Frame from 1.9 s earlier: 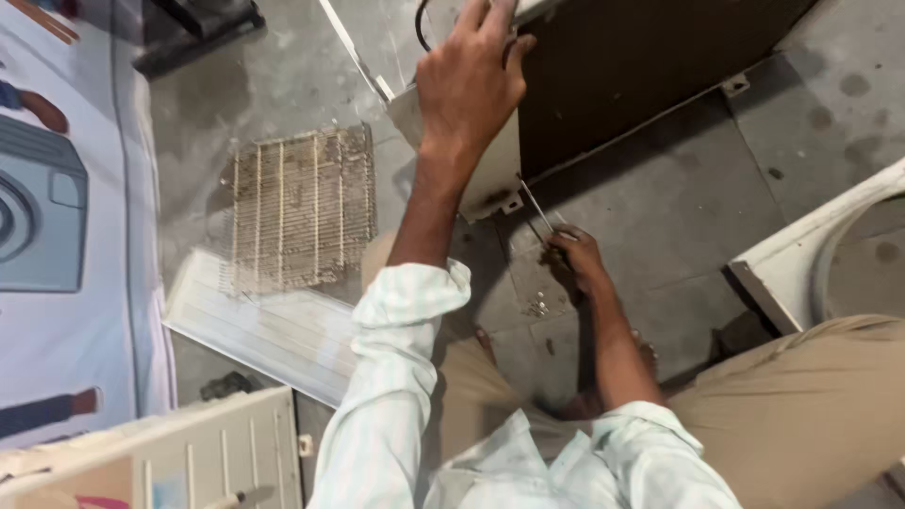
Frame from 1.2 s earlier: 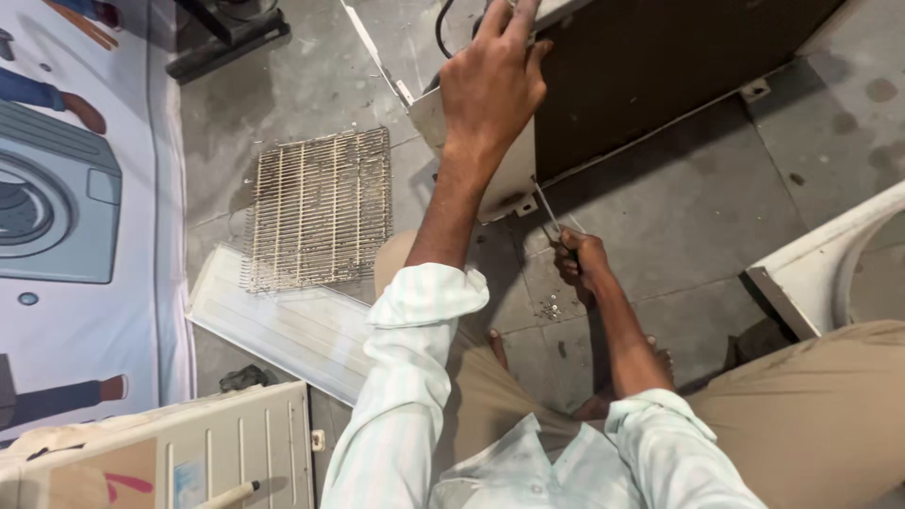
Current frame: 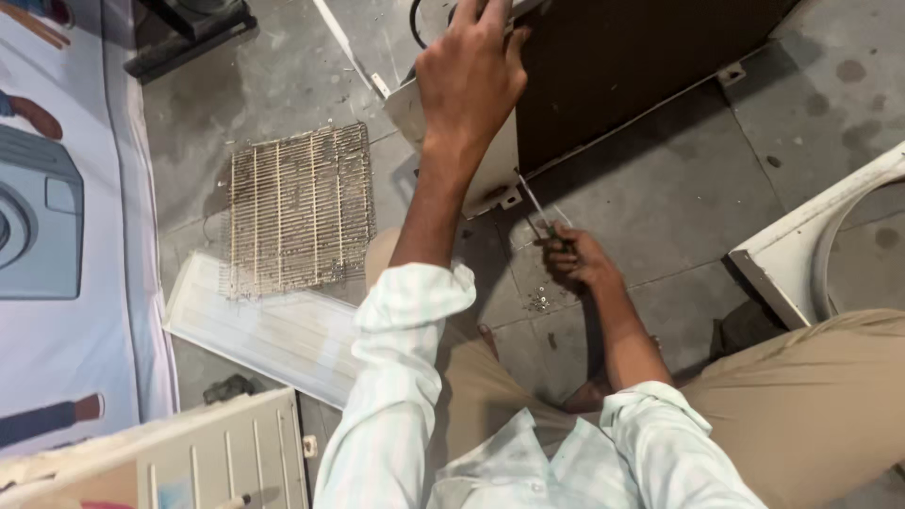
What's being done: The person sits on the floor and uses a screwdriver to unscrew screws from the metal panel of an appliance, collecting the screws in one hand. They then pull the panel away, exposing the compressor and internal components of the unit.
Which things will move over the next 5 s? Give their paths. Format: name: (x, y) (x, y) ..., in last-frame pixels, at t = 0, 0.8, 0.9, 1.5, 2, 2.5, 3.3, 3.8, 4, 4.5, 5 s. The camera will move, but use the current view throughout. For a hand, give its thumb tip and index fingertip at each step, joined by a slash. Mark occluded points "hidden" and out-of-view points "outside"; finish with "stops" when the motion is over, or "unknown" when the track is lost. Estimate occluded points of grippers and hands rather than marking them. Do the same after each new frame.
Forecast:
left hand: (521, 32)/(505, 7) (520, 27)/(509, 27) (521, 26)/(510, 27) (508, 38)/(498, 50) (510, 35)/(492, 47) (510, 27)/(495, 35) (509, 31)/outside (509, 34)/outside (507, 31)/outside stops
right hand: (540, 227)/(528, 235) (536, 226)/(532, 232) (549, 223)/(549, 224) (549, 215)/(555, 213) (547, 220)/(551, 220) (536, 224)/(533, 225) (555, 212)/(555, 198) (542, 224)/(544, 216) (555, 212)/(557, 195) (542, 223)/(544, 215) (533, 228)/(528, 228)

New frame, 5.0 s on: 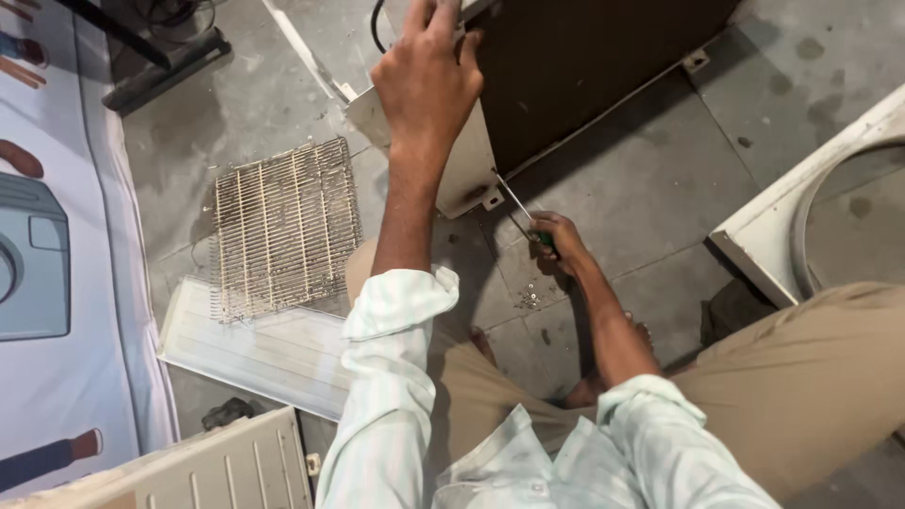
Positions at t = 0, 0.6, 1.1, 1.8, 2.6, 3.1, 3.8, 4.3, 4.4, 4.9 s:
green-handled screwdriver: (529, 218) (526, 222) (523, 223) (527, 220) (528, 210) (525, 215) (522, 219) (570, 196) (578, 189) (588, 239)
left hand: (474, 33)/outside (475, 39)/(455, 9) (474, 35)/(455, 14) (474, 37)/(456, 15) (472, 38)/(453, 3) (472, 40)/outside (475, 35)/outside (450, 67)/(421, 36) (448, 72)/(425, 41) (513, 253)/(513, 230)
right hand: (520, 226)/(515, 227) (523, 225)/(517, 231) (521, 218)/(521, 235) (519, 221)/(523, 223) (535, 215)/(536, 201) (527, 218)/(518, 218) (524, 216)/(531, 233) (573, 192)/(566, 203) (585, 189)/(576, 196) (589, 237)/(594, 231)

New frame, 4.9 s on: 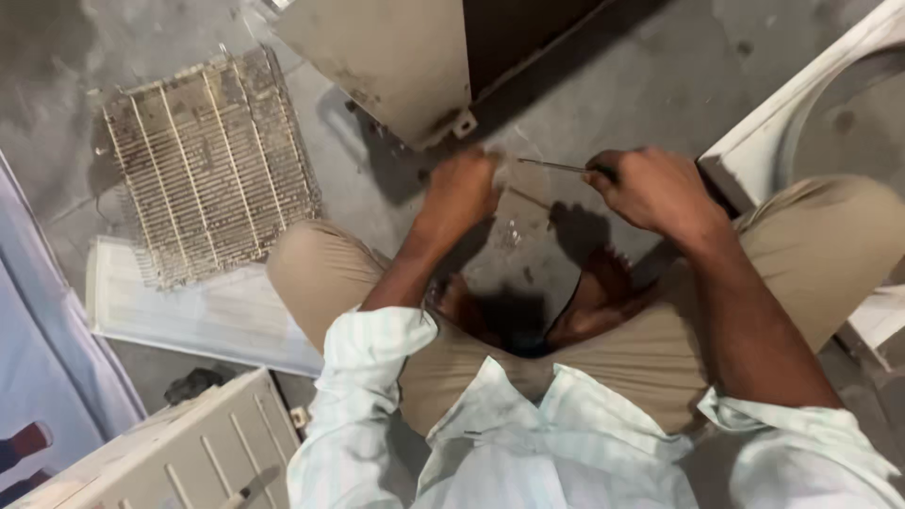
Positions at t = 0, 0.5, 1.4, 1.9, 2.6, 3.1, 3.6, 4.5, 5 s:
green-handled screwdriver: (581, 170) (563, 169) (576, 150) (568, 152) (561, 158) (538, 168) (511, 204) (496, 174) (486, 171)
small metal screw: hidden hidden hidden (480, 98) (469, 110) (458, 115) (474, 161) hidden hidden
left hand: (495, 188)/(494, 160) (512, 228)/(501, 213) (500, 181)/(504, 169) (458, 124)/(459, 115) (458, 115)/(468, 106) (448, 120)/(460, 109) (474, 161)/(479, 150) (433, 121)/(438, 116) (437, 128)/(437, 115)
right hand: (584, 168)/(587, 159) (572, 180)/(575, 166) (588, 164)/(588, 148) (583, 171)/(581, 155) (583, 172)/(578, 160) (553, 190)/(549, 170) (512, 215)/(512, 207) (497, 183)/(501, 171) (490, 182)/(494, 169)

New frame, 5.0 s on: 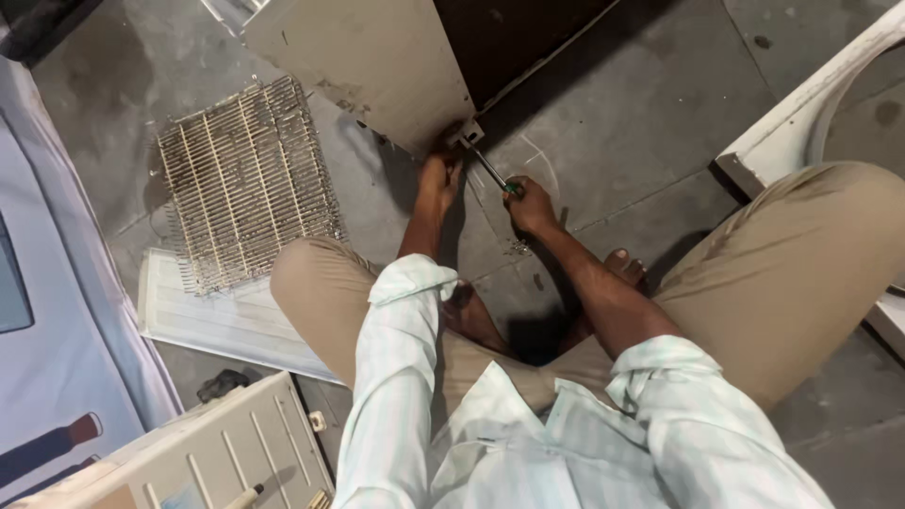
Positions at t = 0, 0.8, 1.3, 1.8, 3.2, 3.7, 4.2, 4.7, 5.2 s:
green-handled screwdriver: (499, 180) (502, 182) (501, 181) (502, 183) (497, 185) (479, 190) (502, 183) stops
left hand: (449, 140)/(450, 128) (453, 144)/(447, 127) (452, 142)/(449, 127) (456, 145)/(454, 133) (500, 166)/(502, 158) (481, 170)/(484, 168) (499, 155)/(501, 153) (505, 146)/(508, 142) (500, 143)/(500, 147)
right hand: (503, 190)/(507, 178) (499, 190)/(506, 176) (497, 189)/(503, 176) (498, 187)/(505, 172) (501, 187)/(493, 195) (482, 201)/(488, 200) (502, 176)/(494, 197) (508, 178)/(504, 202) (520, 161)/(512, 185)

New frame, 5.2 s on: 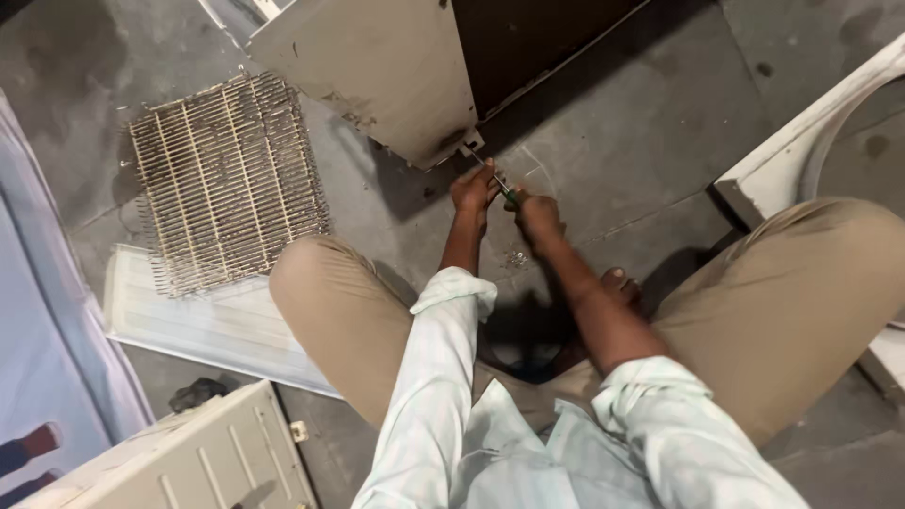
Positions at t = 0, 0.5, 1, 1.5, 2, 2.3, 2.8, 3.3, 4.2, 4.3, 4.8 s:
green-handled screwdriver: (502, 187) (521, 158) (492, 194) (470, 186) (487, 196) (493, 196) (486, 197) (502, 202) (531, 199) (523, 199) (508, 201)
left hand: (498, 151)/(497, 155) (504, 151)/(497, 143) (492, 158)/(494, 154) (469, 179)/(474, 178) (489, 173)/(495, 175) (494, 170)/(499, 170) (483, 167)/(483, 164) (456, 140)/(450, 143) (433, 125)/(444, 110) (453, 133)/(454, 120) (451, 154)/(434, 137)
right hand: (518, 171)/(508, 194) (519, 159)/(531, 142) (489, 182)/(493, 195) (472, 200)/(459, 197) (479, 197)/(481, 204) (491, 189)/(493, 203) (479, 195)/(481, 206) (493, 204)/(503, 195) (522, 203)/(531, 195) (518, 206)/(525, 198) (504, 211)/(508, 204)

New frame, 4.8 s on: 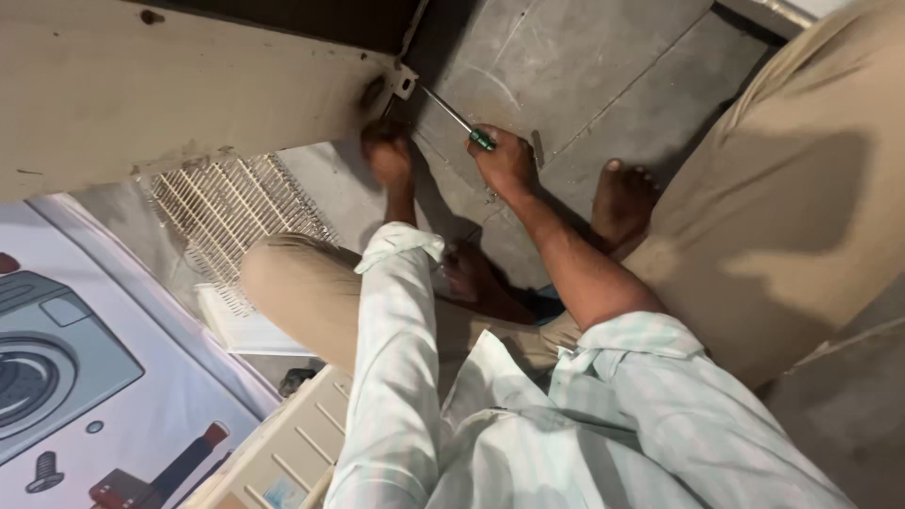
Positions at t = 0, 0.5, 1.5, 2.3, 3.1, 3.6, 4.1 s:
green-handled screwdriver: (467, 126) (461, 129) (435, 170) (442, 156) (440, 157) (467, 201) (495, 216)
left hand: (393, 98)/(368, 88) (409, 119)/(399, 107) (363, 163)/(370, 152) (361, 149)/(364, 138) (365, 150)/(367, 137) (402, 153)/(410, 149) (439, 179)/(440, 187)
right hand: (464, 141)/(470, 128) (459, 143)/(464, 132) (433, 183)/(436, 160) (446, 170)/(445, 149) (443, 165)/(440, 142) (458, 222)/(476, 213) (496, 240)/(509, 216)

